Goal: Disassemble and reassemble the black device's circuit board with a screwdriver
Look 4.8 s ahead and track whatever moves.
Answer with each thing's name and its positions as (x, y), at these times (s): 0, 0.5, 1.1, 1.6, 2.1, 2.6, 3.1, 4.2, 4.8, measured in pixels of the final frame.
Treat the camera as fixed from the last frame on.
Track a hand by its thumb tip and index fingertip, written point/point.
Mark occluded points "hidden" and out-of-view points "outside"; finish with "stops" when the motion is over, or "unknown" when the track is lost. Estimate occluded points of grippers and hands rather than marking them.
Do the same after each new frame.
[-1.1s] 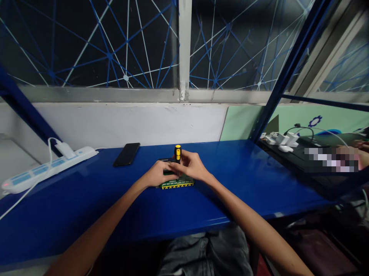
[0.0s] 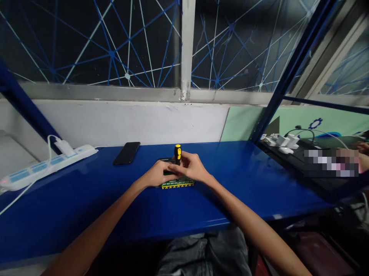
yellow and black screwdriver: (178, 153) (179, 153) (178, 153) (178, 154) (179, 154) (179, 154) (179, 155) (207, 134) (216, 134)
left hand: (180, 177)/(181, 176) (180, 177)/(181, 176) (180, 178)/(181, 177) (179, 178)/(180, 178) (179, 178)/(181, 177) (180, 177)/(181, 177) (180, 177)/(180, 177) (186, 172)/(188, 171) (199, 167)/(202, 166)
right hand: (172, 167)/(176, 164) (172, 167)/(175, 163) (172, 168)/(175, 165) (172, 167)/(175, 165) (172, 167)/(174, 164) (172, 166)/(174, 164) (172, 166)/(174, 162) (201, 135)/(202, 138) (211, 133)/(213, 140)

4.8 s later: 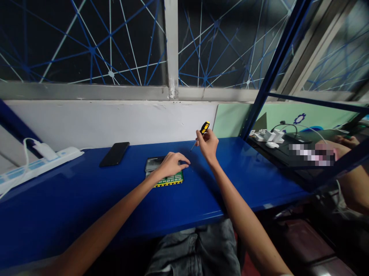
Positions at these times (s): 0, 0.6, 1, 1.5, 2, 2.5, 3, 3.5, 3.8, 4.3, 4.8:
yellow and black screwdriver: (202, 132) (153, 146) (152, 149) stops
left hand: (187, 165)/(191, 164) (152, 169)/(156, 167) (155, 170)/(157, 169) (155, 170)/(157, 169) (155, 169)/(157, 170) (155, 169)/(155, 172) (156, 168)/(153, 173) (156, 170)/(156, 172) stops
right hand: (198, 132)/(201, 138) (147, 152)/(156, 154) (147, 156)/(156, 158) (147, 156)/(157, 158) (147, 159)/(159, 159) (147, 160)/(158, 160) (147, 160)/(156, 160) (148, 160)/(157, 160) (148, 160)/(155, 160) (148, 160)/(158, 161) (149, 161)/(155, 161)

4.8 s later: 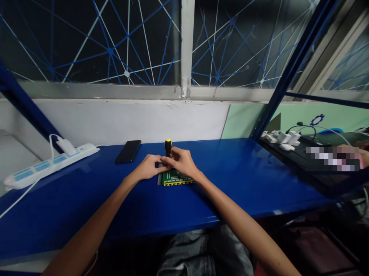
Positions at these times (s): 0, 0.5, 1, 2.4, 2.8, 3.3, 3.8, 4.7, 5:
yellow and black screwdriver: (168, 149) (168, 148) (169, 148) (168, 149) (169, 148) (168, 148) (170, 147) (177, 142) (183, 139)
right hand: (163, 158)/(168, 159) (163, 159)/(170, 160) (163, 158)/(171, 160) (163, 158)/(169, 160) (163, 158)/(171, 161) (164, 157)/(170, 161) (165, 155)/(171, 161) (172, 147)/(174, 154) (178, 143)/(180, 149)

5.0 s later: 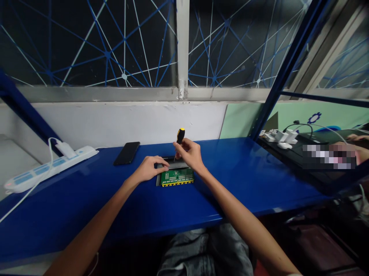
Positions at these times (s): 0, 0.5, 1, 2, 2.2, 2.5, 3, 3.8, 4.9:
yellow and black screwdriver: (180, 140) (209, 151) (204, 157) (200, 155) (200, 155) (200, 155) (200, 155) (200, 155) hidden
green circuit board with yellow ports: (176, 177) (176, 177) (176, 177) (177, 176) (178, 177) (178, 173) (180, 161) (181, 157) (182, 157)
left hand: (168, 168)/(170, 167) (182, 164)/(184, 165) (203, 166)/(208, 166) (167, 187)/(170, 172) (166, 189)/(170, 172) (167, 183)/(169, 167) (171, 171)/(172, 155) (170, 166)/(170, 150) (169, 156)/(170, 161)
right hand: (175, 143)/(178, 149) (206, 154)/(207, 149) (202, 161)/(201, 156) (187, 182)/(191, 170) (188, 188)/(190, 169) (188, 183)/(190, 165) (192, 168)/(193, 154) (193, 162)/(195, 149) (196, 153)/(196, 158)

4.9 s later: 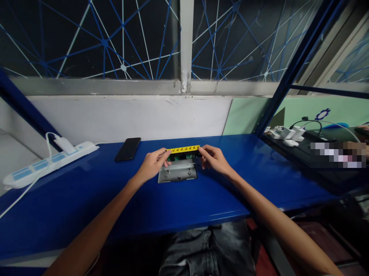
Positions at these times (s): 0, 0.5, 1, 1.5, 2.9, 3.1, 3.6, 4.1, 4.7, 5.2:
left hand: (171, 153)/(172, 158) (172, 151)/(168, 159) (171, 153)/(168, 161) (171, 151)/(164, 164) (170, 151)/(166, 159) (170, 149)/(168, 157) (169, 148)/(168, 155) (165, 144)/(165, 155) (171, 157)/(174, 151) (171, 162)/(172, 147)
right hand: (200, 150)/(199, 155) (199, 152)/(193, 151) (198, 153)/(193, 149) (199, 153)/(195, 149) (201, 150)/(200, 153) (201, 150)/(201, 152) (200, 156)/(199, 154) (200, 152)/(199, 149) (201, 154)/(199, 150) (199, 161)/(196, 144)

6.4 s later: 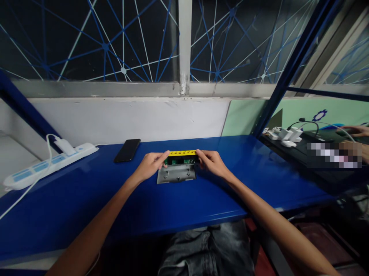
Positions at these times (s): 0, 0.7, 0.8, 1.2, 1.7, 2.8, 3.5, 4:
yellow and black screwdriver: (203, 154) (203, 154) (203, 154) (203, 154) (203, 154) (203, 154) (204, 155) (211, 147)
green circuit board with yellow ports: (182, 157) (183, 163) (183, 163) (182, 162) (183, 158) (179, 175) stops
left hand: (169, 153)/(162, 169) (173, 155)/(165, 172) (173, 155)/(165, 172) (172, 153)/(167, 169) (170, 160)/(173, 161) (169, 187)/(172, 169) (175, 184)/(176, 169) (175, 184)/(176, 169)
right hand: (198, 151)/(202, 165) (196, 150)/(203, 165) (196, 150)/(203, 165) (196, 150)/(202, 165) (196, 155)/(197, 164) (194, 183)/(190, 166) (202, 157)/(206, 153) (208, 146)/(209, 148)

